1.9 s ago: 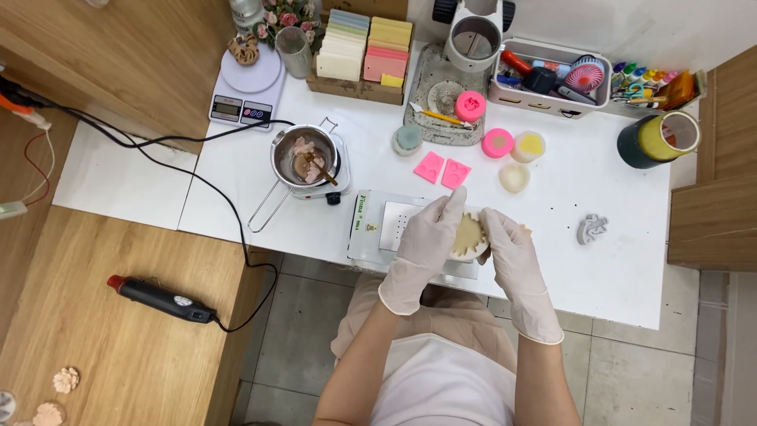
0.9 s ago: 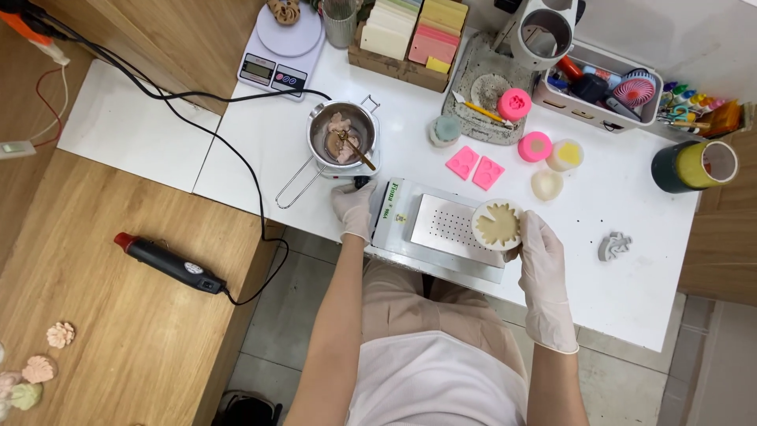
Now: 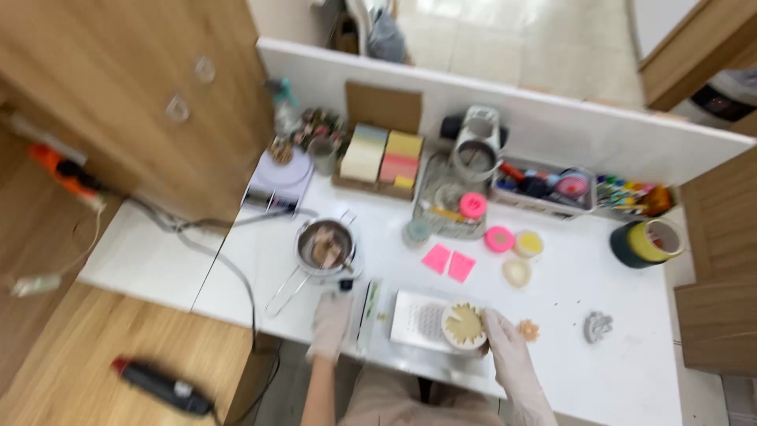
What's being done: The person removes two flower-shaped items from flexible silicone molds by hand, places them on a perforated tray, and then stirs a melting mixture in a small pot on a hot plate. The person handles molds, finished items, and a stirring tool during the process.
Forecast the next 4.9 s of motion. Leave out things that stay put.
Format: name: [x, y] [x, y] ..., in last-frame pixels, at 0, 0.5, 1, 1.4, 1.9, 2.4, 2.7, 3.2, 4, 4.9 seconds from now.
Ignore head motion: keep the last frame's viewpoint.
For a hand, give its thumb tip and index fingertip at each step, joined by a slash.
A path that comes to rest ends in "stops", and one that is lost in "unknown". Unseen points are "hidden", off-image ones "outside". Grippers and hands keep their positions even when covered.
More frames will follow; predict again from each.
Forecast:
white round silicone daisy mold: [465, 327] [530, 264] [525, 276] [485, 285] [487, 306] [486, 296] [484, 288] [483, 312] [490, 301] [490, 294]
olive-yellow wax daisy: [465, 324] [531, 262] [527, 275] [490, 285] [489, 306] [486, 296] [484, 288] [483, 312] [489, 300] [489, 291]
right hand: [490, 314]/[476, 324] [568, 257]/[536, 253] [571, 275]/[530, 265] [518, 283]/[489, 285] [521, 278]/[496, 292] [526, 272]/[496, 269] [516, 273]/[492, 270] [508, 272]/[488, 281] [517, 275]/[494, 281] [523, 272]/[501, 270]

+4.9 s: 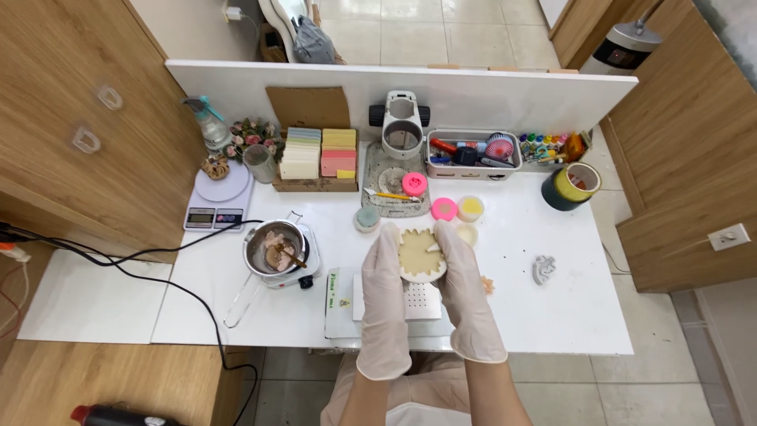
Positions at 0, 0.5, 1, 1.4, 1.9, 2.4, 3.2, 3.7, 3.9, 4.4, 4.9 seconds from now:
white round silicone daisy mold: [420, 254] [424, 252] [428, 254] [432, 258] [432, 261] [420, 256] [430, 262] [420, 245] [425, 232] [437, 240] [438, 242]
olive-yellow wax daisy: [419, 252] [423, 251] [427, 253] [431, 255] [431, 261] [419, 255] [429, 261] [416, 246] [424, 232] [437, 240] [438, 242]
left hand: [384, 230]/[407, 225] [383, 233]/[405, 223] [384, 233]/[412, 223] [387, 237]/[413, 226] [406, 234]/[424, 237] [385, 228]/[411, 227] [384, 232]/[419, 235] [379, 232]/[417, 235] [390, 236]/[408, 227] [399, 226]/[417, 228] [401, 226]/[423, 236]
right hand: [447, 229]/[430, 232] [454, 225]/[438, 222] [457, 227]/[442, 217] [463, 227]/[446, 215] [457, 222]/[434, 242] [452, 223]/[435, 235] [467, 225]/[441, 225] [469, 219]/[430, 219] [462, 223]/[431, 215] [475, 220]/[445, 213] [479, 217]/[446, 211]

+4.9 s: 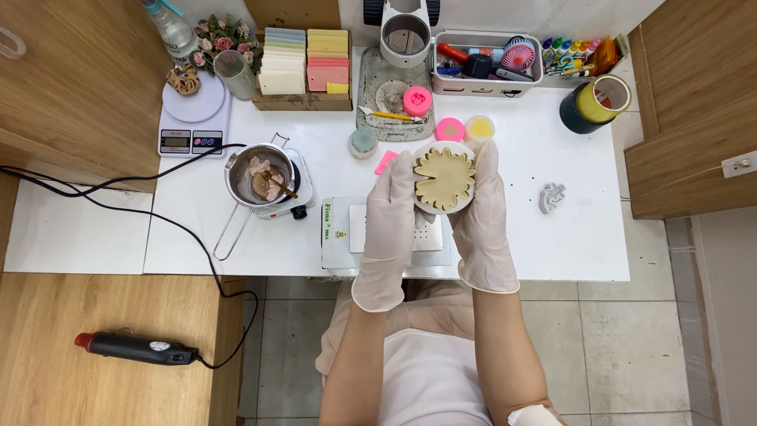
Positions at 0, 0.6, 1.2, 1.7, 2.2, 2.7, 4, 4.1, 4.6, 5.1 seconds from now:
white round silicone daisy mold: [444, 178] [445, 177] [435, 175] [436, 185] [439, 189] [446, 183] [438, 192] [430, 181] [424, 184] [420, 159]
olive-yellow wax daisy: [444, 178] [445, 177] [435, 172] [435, 184] [439, 187] [442, 180] [436, 191] [428, 181] [422, 180] [410, 159]
left hand: [400, 159]/[425, 170] [403, 159]/[427, 170] [401, 156]/[423, 154] [394, 158]/[417, 153] [395, 157]/[420, 154] [399, 161]/[419, 154] [399, 156]/[434, 176] [385, 156]/[429, 164] [377, 162]/[404, 154] [373, 157]/[414, 144]
right hand: [495, 149]/[454, 140] [499, 147]/[452, 143] [483, 144]/[451, 153] [478, 152]/[451, 157] [482, 151]/[454, 157] [495, 139]/[451, 148] [477, 150]/[441, 169] [473, 150]/[436, 165] [464, 154]/[438, 160] [431, 164]/[442, 153]

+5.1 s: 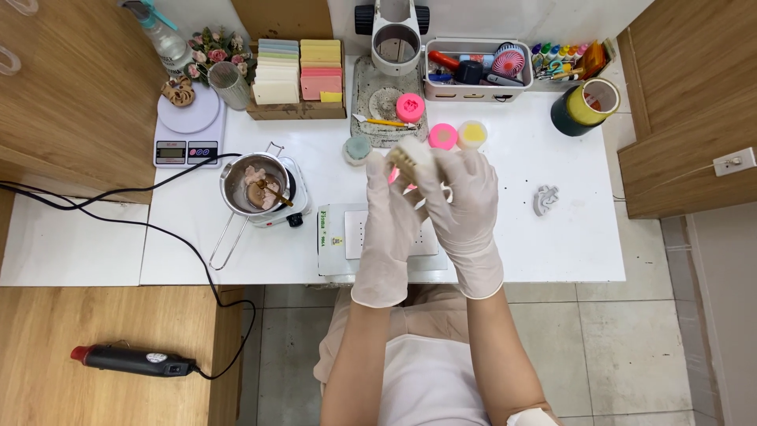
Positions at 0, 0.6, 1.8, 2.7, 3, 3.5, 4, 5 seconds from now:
white round silicone daisy mold: [413, 163] [411, 167] [485, 152] [520, 197] [512, 191] stops
olive-yellow wax daisy: [403, 163] hidden [395, 168] [400, 223] [407, 221] [387, 228] [400, 234] [401, 237]
peach wax flower: hidden hidden hidden [480, 214] [480, 214] [480, 214] [484, 217] [408, 229]
left hand: [366, 162]/[407, 149] [375, 157]/[388, 133] [356, 156]/[400, 126] [382, 196]/[404, 200] [395, 201]/[402, 196] [395, 242]/[382, 202] [413, 254]/[384, 205] [406, 257]/[372, 213]
right hand: [423, 168]/[434, 157] [397, 195]/[417, 133] [531, 143]/[489, 106] [521, 187]/[527, 182] [512, 180]/[518, 178] [477, 217]/[495, 191] [473, 226]/[493, 208] [409, 246]/[417, 210]

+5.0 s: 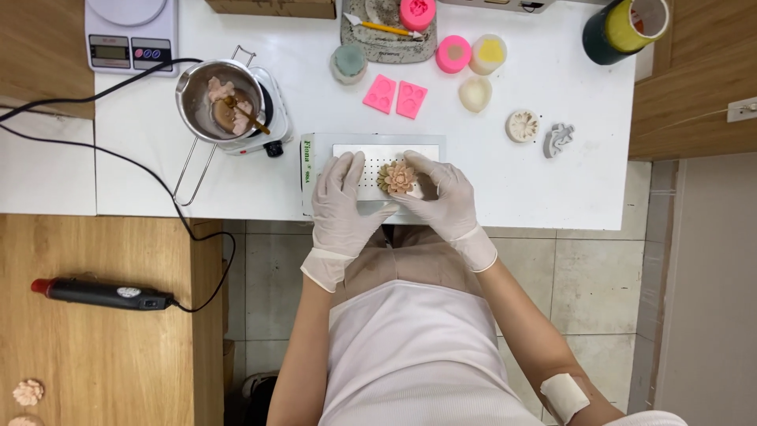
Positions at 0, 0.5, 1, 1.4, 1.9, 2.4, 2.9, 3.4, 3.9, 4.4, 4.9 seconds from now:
olive-yellow wax daisy: [389, 179] [389, 179] [389, 179] [389, 179] [389, 179] [389, 179] [389, 179] [389, 179] [394, 180] [429, 94] [427, 70]
peach wax flower: [400, 178] [392, 178] [393, 179] [438, 157] [400, 182] [396, 183] [394, 184] [389, 185] [392, 183] [433, 94] [445, 69]
left hand: [395, 208]/[358, 154] [395, 208]/[363, 157] [395, 211]/[364, 158] [404, 210]/[368, 158] [397, 205]/[384, 164] [397, 207]/[381, 161] [398, 209]/[378, 161] [384, 218]/[355, 170] [372, 222]/[340, 182] [366, 79]/[389, 82] [435, 31]/[457, 39]
right hand: [399, 196]/[412, 154] [389, 200]/[398, 162] [388, 206]/[397, 158] [427, 179]/[449, 139] [396, 205]/[409, 157] [391, 206]/[397, 161] [392, 208]/[399, 160] [401, 217]/[401, 144] [390, 208]/[393, 145] [416, 132]/[450, 28] [408, 109]/outside

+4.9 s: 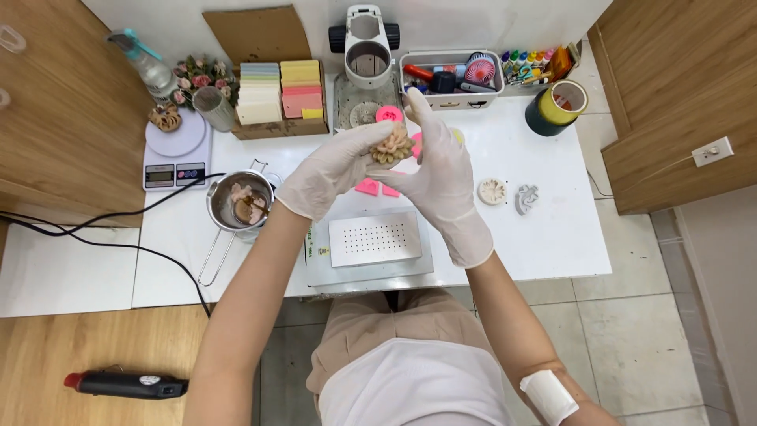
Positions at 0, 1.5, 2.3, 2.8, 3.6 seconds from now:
olive-yellow wax daisy: [388, 148] [376, 222] [315, 150] [336, 163] [299, 173]
peach wax flower: [393, 143] [389, 216] [384, 237] stops
left hand: [382, 121]/[403, 125] [349, 209]/[377, 206] [278, 164]/[297, 132] [301, 164]/[336, 140] [321, 182]/[238, 151]
right hand: [371, 172]/[416, 89] [383, 230]/[408, 175] [378, 254]/[387, 212] [424, 236]/[441, 207] [466, 223]/[467, 214]

